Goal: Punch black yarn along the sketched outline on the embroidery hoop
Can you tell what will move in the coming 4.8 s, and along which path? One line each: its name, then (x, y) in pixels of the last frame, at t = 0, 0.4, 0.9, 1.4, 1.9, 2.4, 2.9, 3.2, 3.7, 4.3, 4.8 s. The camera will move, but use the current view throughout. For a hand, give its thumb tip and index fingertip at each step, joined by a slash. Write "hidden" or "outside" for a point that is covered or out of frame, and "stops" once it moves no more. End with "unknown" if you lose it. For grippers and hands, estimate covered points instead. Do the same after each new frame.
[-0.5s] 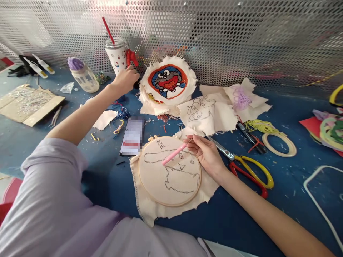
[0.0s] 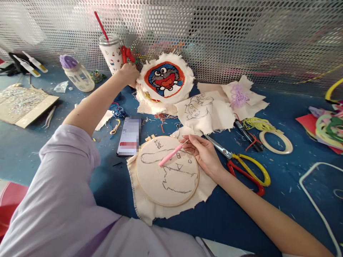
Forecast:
pink punch needle: (171, 155) (171, 155) (171, 153) (172, 154) (172, 155) (174, 157) (175, 153) (171, 148) (184, 141) (192, 146) (183, 154)
black yarn ball: (132, 85) (132, 87) (120, 72) (128, 97) (167, 130) (168, 131) (167, 128) (169, 123) (172, 117) stops
left hand: (139, 79)/(136, 80) (138, 93)/(134, 79) (128, 81)/(116, 53) (153, 116)/(144, 100) (171, 136)/(166, 122) (164, 127)/(166, 123) (161, 130)/(170, 121) (158, 125)/(168, 116) (154, 117)/(157, 112) (155, 118)/(157, 113) (161, 107)/(172, 107)
right hand: (189, 135)/(184, 137) (188, 135)/(184, 136) (188, 134)/(185, 135) (189, 134)/(186, 136) (190, 135)/(184, 137) (190, 135)/(184, 137) (182, 123)/(179, 125) (177, 120)/(173, 122) (190, 115)/(188, 117) (194, 120)/(191, 122) (185, 126)/(182, 128)

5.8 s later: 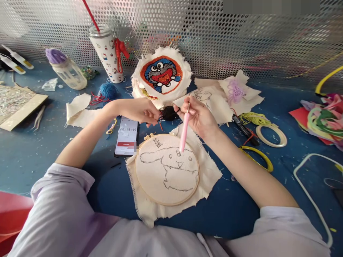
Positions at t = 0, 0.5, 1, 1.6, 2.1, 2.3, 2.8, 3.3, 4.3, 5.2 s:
pink punch needle: (184, 131) (179, 141) (174, 152) (167, 148) (176, 132) (176, 131) (176, 133) (175, 133) (174, 134) (172, 134)
left hand: (157, 123)/(152, 128) (160, 125)/(159, 129) unknown
right hand: (186, 93)/(185, 100) (175, 106)/(174, 114) (164, 122)/(162, 127) (166, 114)/(164, 120) (189, 106)/(187, 110) (192, 110)/(189, 113) (191, 113)/(190, 116) (191, 114)/(189, 116) (189, 114)/(188, 117) (186, 117)/(184, 119)

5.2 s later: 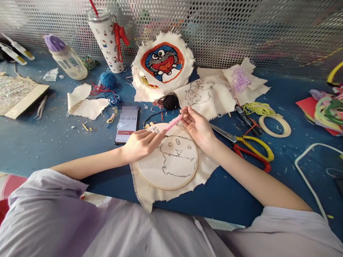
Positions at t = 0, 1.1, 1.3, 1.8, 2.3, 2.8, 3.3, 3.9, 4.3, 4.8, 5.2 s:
pink punch needle: (173, 124) (175, 120) (176, 120) (177, 122) (177, 124) (182, 124) (168, 133) (165, 132) (162, 135) (162, 133) (159, 132)
thin wire needle threader: hidden hidden hidden hidden hidden hidden hidden (187, 116) (187, 118) (210, 98) (185, 127)
left hand: (162, 137)/(167, 131) (169, 159)/(167, 158) (169, 162)/(166, 160) (165, 140)/(165, 123) (166, 146)/(166, 138) (163, 145)/(159, 149) (173, 131)/(173, 135) (166, 137)/(166, 138) (161, 140)/(161, 140) (159, 138)/(159, 138) (156, 135)/(158, 135)
right hand: (187, 105)/(186, 108) (193, 102)/(191, 105) (195, 101)/(193, 104) (195, 100)/(192, 103) (194, 100)/(191, 103) (196, 99)/(194, 104) (181, 104)/(177, 107) (192, 98)/(190, 104) (192, 103)/(188, 109) (210, 96)/(204, 108) (193, 128)/(188, 128)

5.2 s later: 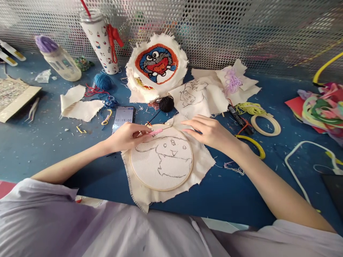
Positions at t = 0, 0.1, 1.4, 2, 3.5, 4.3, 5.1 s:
pink punch needle: (154, 133) (154, 133) (161, 148) (155, 144) stops
thin wire needle threader: (180, 128) (180, 128) (226, 87) hidden (174, 112) (171, 118) (163, 112)
left hand: (151, 136)/(153, 136) (151, 136)/(152, 136) (152, 144)/(159, 143) (176, 129)/(171, 115) (163, 109)/(161, 116) (163, 119)/(164, 124) (160, 112)/(161, 119)
right hand: (187, 129)/(183, 129) (188, 129)/(183, 129) (228, 86)/(225, 89) (173, 102)/(169, 105) (186, 117)/(190, 121) (181, 117)/(179, 122) (163, 114)/(164, 118)

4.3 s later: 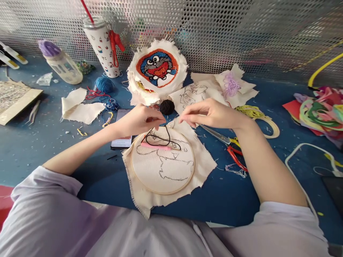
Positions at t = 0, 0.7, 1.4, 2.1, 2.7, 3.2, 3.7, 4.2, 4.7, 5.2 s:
pink punch needle: (156, 147) (156, 147) (156, 147) (156, 147) (168, 141) (163, 130) (169, 127) (176, 118) (177, 113) (182, 110)
thin wire needle threader: (173, 121) (165, 114) hidden hidden hidden hidden hidden hidden hidden hidden
left hand: (164, 121)/(165, 126) (161, 115)/(163, 121) unknown
right hand: (183, 119)/(181, 124) (165, 116)/(165, 120) (172, 113)/(172, 115) (173, 132)/(174, 133) (171, 129)/(171, 139) (174, 120)/(167, 123) (178, 123)/(177, 120) (186, 115)/(184, 114) (188, 112)/(184, 116) (192, 108)/(190, 115)

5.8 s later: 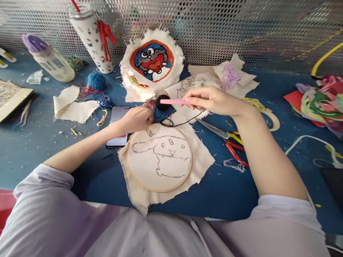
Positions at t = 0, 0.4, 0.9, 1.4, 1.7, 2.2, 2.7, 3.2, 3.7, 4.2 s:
pink punch needle: (175, 102) (172, 106) (163, 118) (172, 110) (176, 112) (168, 113) (178, 125) (177, 120) (177, 115) (173, 120)
left hand: (147, 120)/(150, 121) (138, 122)/(141, 119) (166, 118)/(162, 113) (152, 108)/(153, 111) (138, 92)/(138, 95) (157, 109)/(164, 99) (148, 91)/(150, 91) (153, 95)/(153, 89) (161, 123)/(167, 134) (164, 134)/(161, 146)
right hand: (184, 101)/(185, 108) (180, 104)/(183, 112) (165, 116)/(168, 122) (179, 109)/(183, 116) (184, 116)/(185, 120) (173, 118)/(173, 123) (183, 131)/(183, 136) (182, 127)/(178, 130) (169, 120)/(171, 124) (184, 102)/(181, 110)

